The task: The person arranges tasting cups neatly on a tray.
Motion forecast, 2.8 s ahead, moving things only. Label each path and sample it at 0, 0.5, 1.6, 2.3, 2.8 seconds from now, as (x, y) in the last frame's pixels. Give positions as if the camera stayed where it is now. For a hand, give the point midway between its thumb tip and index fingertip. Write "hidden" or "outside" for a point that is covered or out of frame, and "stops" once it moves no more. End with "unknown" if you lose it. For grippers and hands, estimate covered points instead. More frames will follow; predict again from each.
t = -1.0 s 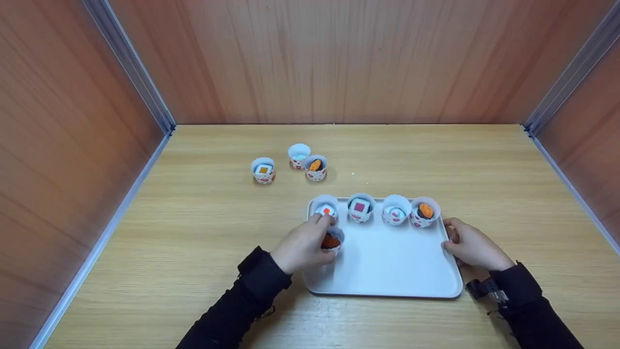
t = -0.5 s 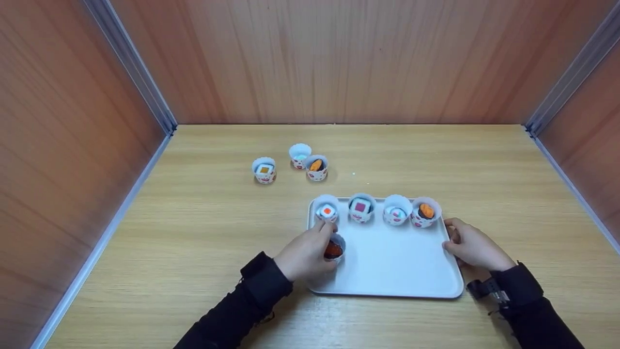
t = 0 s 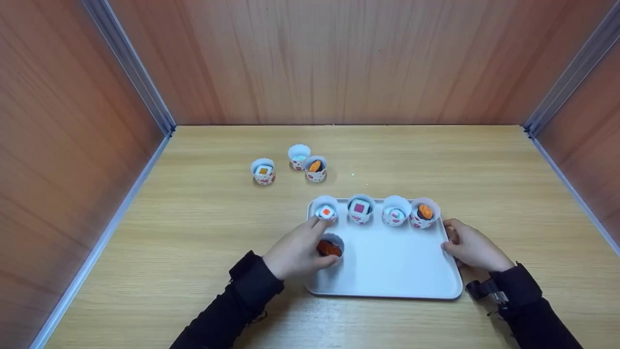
paper cup with yellow-centered square sushi: (263, 173) (263, 173) (263, 173) (267, 174) (286, 173)
left hand: (331, 240) (295, 176) (271, 169) (268, 172) (284, 174)

